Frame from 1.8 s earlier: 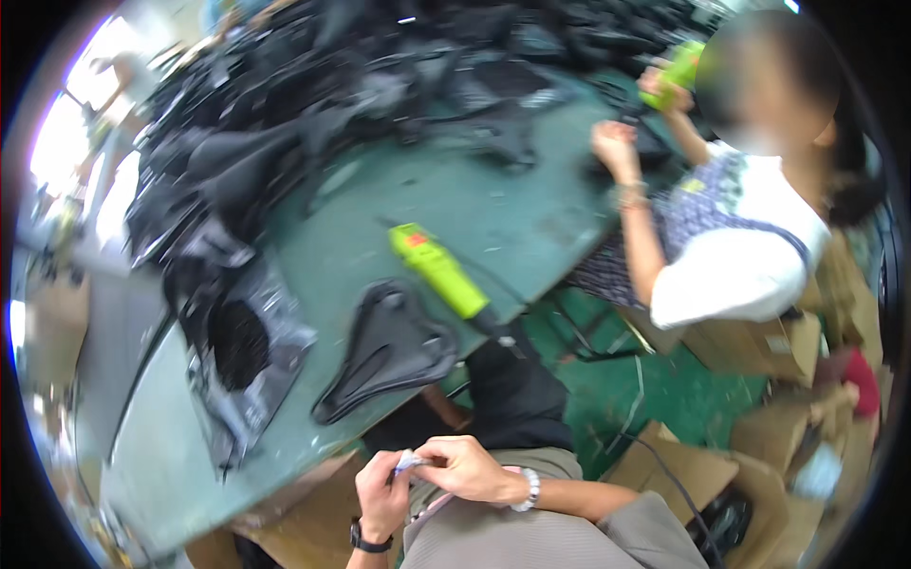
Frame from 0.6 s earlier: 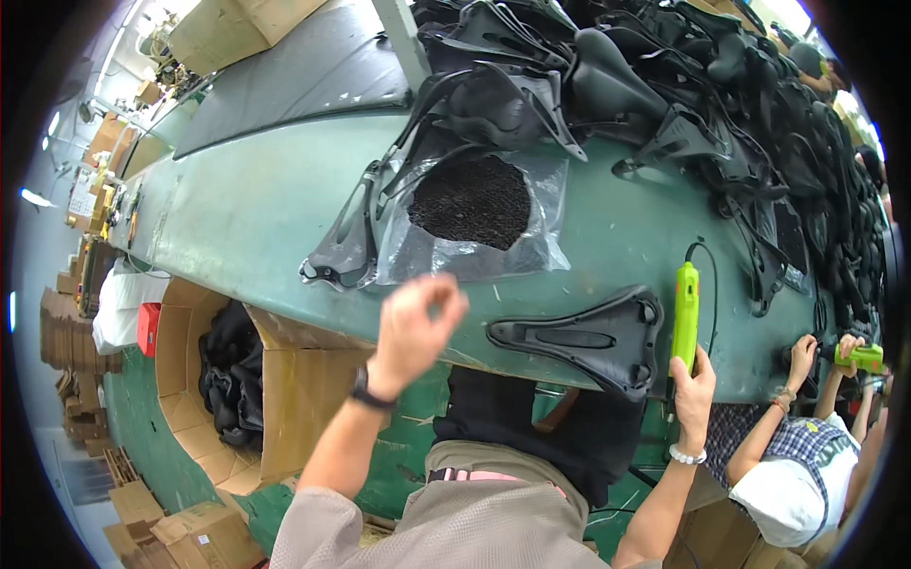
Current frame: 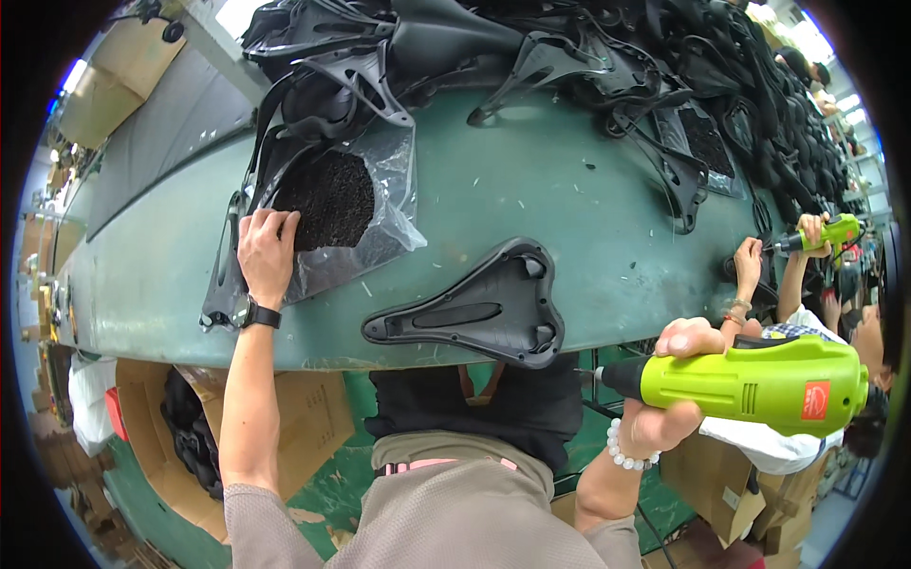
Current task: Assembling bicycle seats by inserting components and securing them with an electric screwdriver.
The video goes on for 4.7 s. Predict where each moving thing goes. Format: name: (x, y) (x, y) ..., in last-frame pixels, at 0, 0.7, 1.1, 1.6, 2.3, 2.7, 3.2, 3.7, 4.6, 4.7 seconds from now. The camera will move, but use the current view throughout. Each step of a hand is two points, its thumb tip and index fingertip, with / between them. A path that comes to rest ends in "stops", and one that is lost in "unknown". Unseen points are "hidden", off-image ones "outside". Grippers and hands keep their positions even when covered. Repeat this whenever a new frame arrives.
lime green electric screwdriver: (740, 384) (654, 332) (620, 300) (638, 325) (697, 309) (658, 242) (581, 243) (608, 237) (648, 304) (650, 303)
left hand: (293, 216)/(286, 219) (517, 326)/(514, 319) (518, 328)/(514, 317) (524, 332)/(516, 321) (303, 222)/(284, 205) (305, 211)/(301, 210) (498, 296)/(485, 288) (509, 299)/(500, 291) (513, 310)/(508, 287) (512, 313)/(508, 283)
right hand: (674, 401)/(686, 340) (656, 463)/(685, 265) (627, 391)/(623, 266) (658, 454)/(628, 283) (717, 427)/(705, 227) (692, 335)/(629, 190) (547, 248)/(550, 205) (586, 248)/(576, 207) (705, 378)/(625, 233) (708, 379)/(628, 235)

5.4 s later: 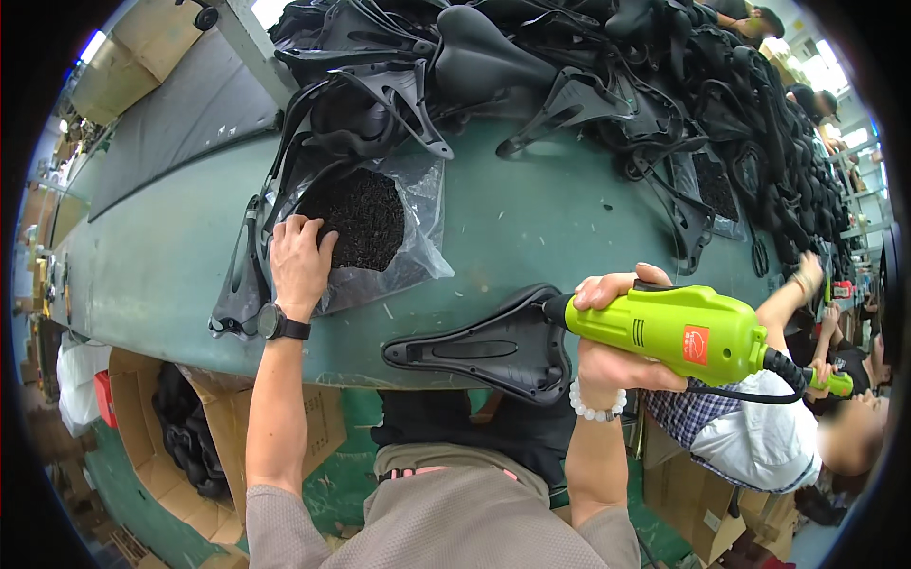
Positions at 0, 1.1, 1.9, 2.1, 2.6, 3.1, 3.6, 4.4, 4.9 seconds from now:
lime green electric screwdriver: (659, 327) (667, 366) (687, 421) (676, 423) (670, 425) (639, 449) (680, 433) (651, 429) (674, 439)
left hand: (326, 227)/(318, 227) (527, 349)/(521, 340) (313, 238)/(304, 227) (314, 234)/(308, 227) (503, 351)/(501, 346) (541, 377)/(531, 369) (544, 381)/(544, 372) (527, 367)/(530, 351) (531, 368)/(531, 357)
right hand: (686, 410)/(644, 260) (688, 457)/(641, 307) (696, 492)/(685, 360) (686, 490)/(668, 368) (669, 486)/(660, 373) (605, 472)/(615, 401) (688, 506)/(662, 384) (667, 503)/(615, 379) (666, 502)/(665, 387)

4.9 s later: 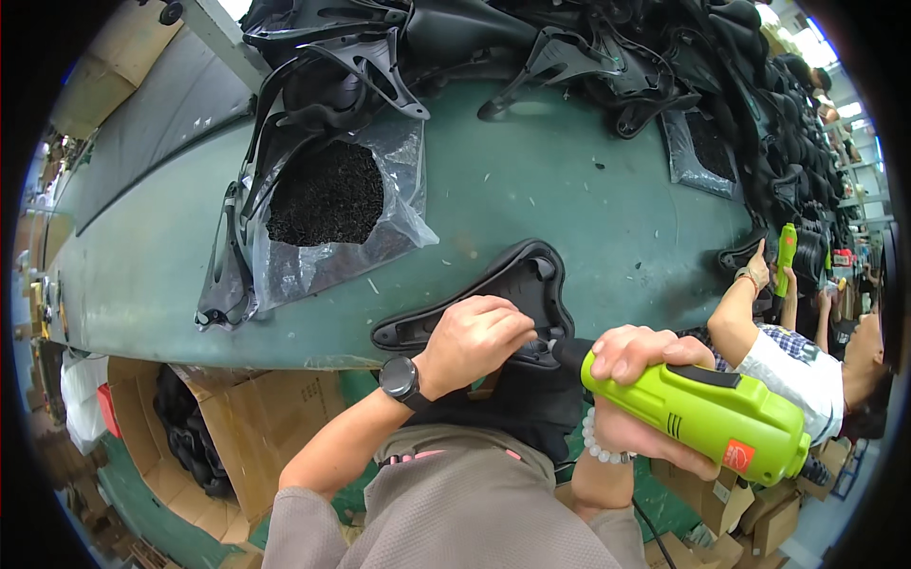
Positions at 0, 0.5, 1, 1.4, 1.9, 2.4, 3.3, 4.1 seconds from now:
lime green electric screwdriver: (690, 410) (660, 391) (617, 381) (575, 337) (552, 337) (632, 401) (583, 382) (570, 433)
left hand: (528, 337)/(527, 325) (520, 345)/(517, 333) (291, 227)/(274, 214) (286, 214)/(283, 213) (480, 326)/(468, 336) (446, 315)/(459, 313) (460, 357)/(455, 335) (457, 355)/(450, 335)
right hand: (683, 481)/(678, 350) (678, 477)/(652, 323) (645, 469)/(609, 280) (597, 408)/(546, 258) (540, 370)/(502, 289) (677, 490)/(627, 330) (613, 452)/(549, 309) (589, 488)/(517, 335)

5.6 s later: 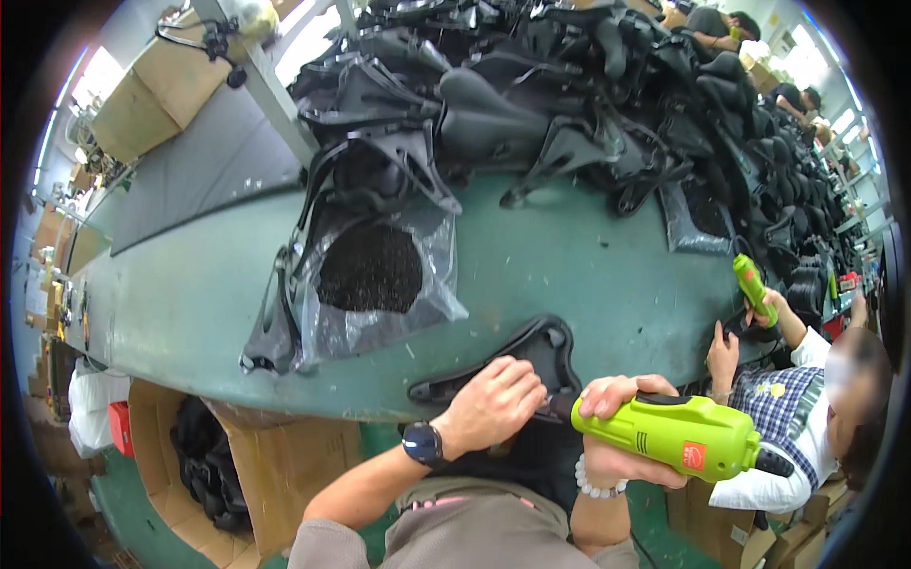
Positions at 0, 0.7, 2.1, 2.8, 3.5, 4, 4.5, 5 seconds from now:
lime green electric screwdriver: (660, 430) (688, 403) (608, 360) (635, 353) (615, 364) (593, 356) (613, 360) (616, 360)
black bicycle seat: (512, 373) (512, 373) (421, 391) (421, 340) (659, 62) hidden hidden hidden
black bicycle seat: (487, 117) (487, 117) (487, 117) (487, 117) (487, 117) (483, 91) (504, 348) (515, 358)
black slotted plastic seat frame: (562, 154) (562, 154) (562, 154) (562, 154) (562, 154) (562, 154) (562, 154) (553, 180)
left hand: (536, 407)/(536, 393) outside (397, 380)/(388, 361) (377, 358)/(378, 344) (505, 271)/(498, 224) (457, 102)/(436, 61) (568, 401)/(575, 378) (540, 244)/(530, 237)
right hand: (677, 506)/(647, 379) (731, 434)/(678, 358) (634, 349)/(586, 354) (658, 342)/(617, 337) (647, 354)/(597, 356) (619, 344)/(567, 351) (643, 351)/(596, 349) (646, 349)/(597, 347)

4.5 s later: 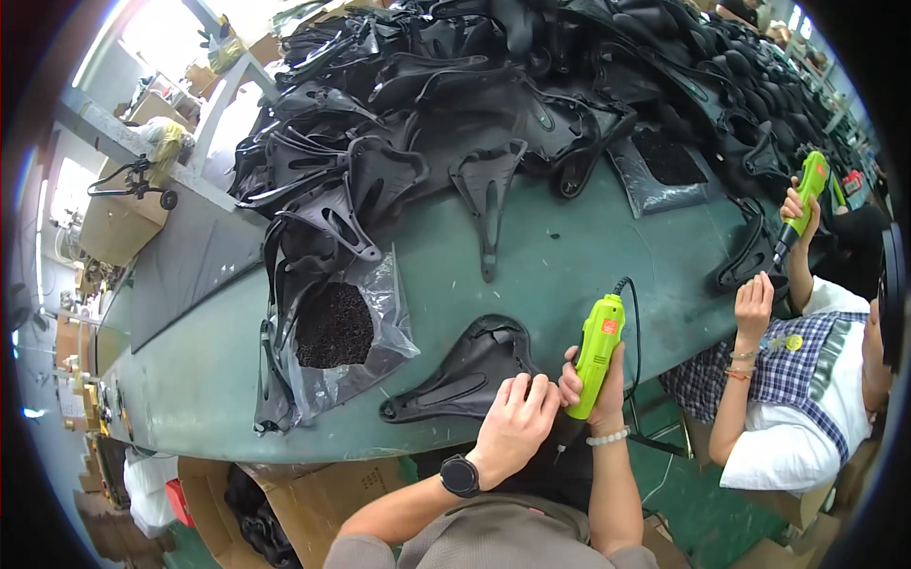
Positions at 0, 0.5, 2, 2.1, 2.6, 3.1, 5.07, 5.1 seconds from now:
lime green electric screwdriver: (594, 360) (595, 360) (547, 335) (548, 335) (604, 346) (512, 464) (609, 471) (610, 474)
black bicycle seat: (473, 373) (487, 379) (490, 381) (490, 382) (503, 376) (527, 363) (494, 389) (494, 389)
black slotted plastic seat frame: (487, 192) (486, 190) (480, 381) (481, 381) (494, 380) (516, 370) (493, 388) (493, 388)
left hand: (544, 415)/(545, 392) (491, 259)/(481, 255) (413, 415)/(408, 398) (409, 415)/(403, 397) (433, 422)/(429, 400) (473, 411)/(470, 393) (326, 334)/(322, 333) (329, 334)/(325, 334)
right hand: (627, 342)/(571, 353) (628, 341)/(571, 351) (534, 369)/(557, 344) (533, 371)/(554, 349) (580, 360)/(590, 345) (545, 549)/(486, 417) (653, 536)/(594, 397) (653, 542)/(595, 401)

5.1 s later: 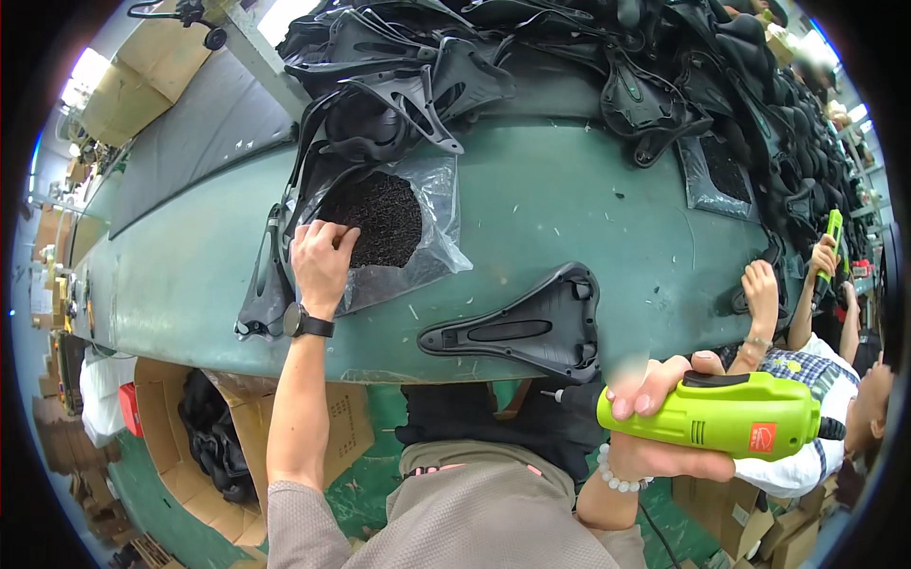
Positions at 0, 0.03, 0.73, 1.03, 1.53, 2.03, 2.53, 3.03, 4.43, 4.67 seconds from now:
lime green electric screwdriver: (705, 414) (705, 417) (703, 440) (702, 433) (720, 413) (687, 341) (674, 333) (683, 303) (660, 379) (628, 372)
black bicycle seat: (530, 327) (530, 327) (530, 327) (530, 327) (536, 327) (532, 326) (533, 324) (536, 325) (509, 351) (504, 361)
black slotted plastic seat frame: (528, 327) (528, 327) (528, 327) (528, 327) (534, 328) (530, 327) (532, 325) (535, 325) (509, 351) (501, 361)
left hand: (350, 229)/(344, 228) (353, 230)/(347, 229) (533, 361)/(526, 354) (559, 364)/(559, 356) (562, 388)/(575, 332) (557, 386)/(574, 340) (558, 383)/(573, 337) (557, 384)/(573, 338) (538, 395)/(550, 356) (371, 244)/(359, 239)
right hand: (729, 483)/(704, 339) (729, 489)/(705, 342) (698, 525)/(700, 382) (677, 497)/(697, 374) (702, 507)/(722, 352) (691, 425)/(664, 288) (684, 399)/(639, 279) (736, 328)/(662, 267) (668, 396)/(603, 345) (693, 408)/(595, 316)

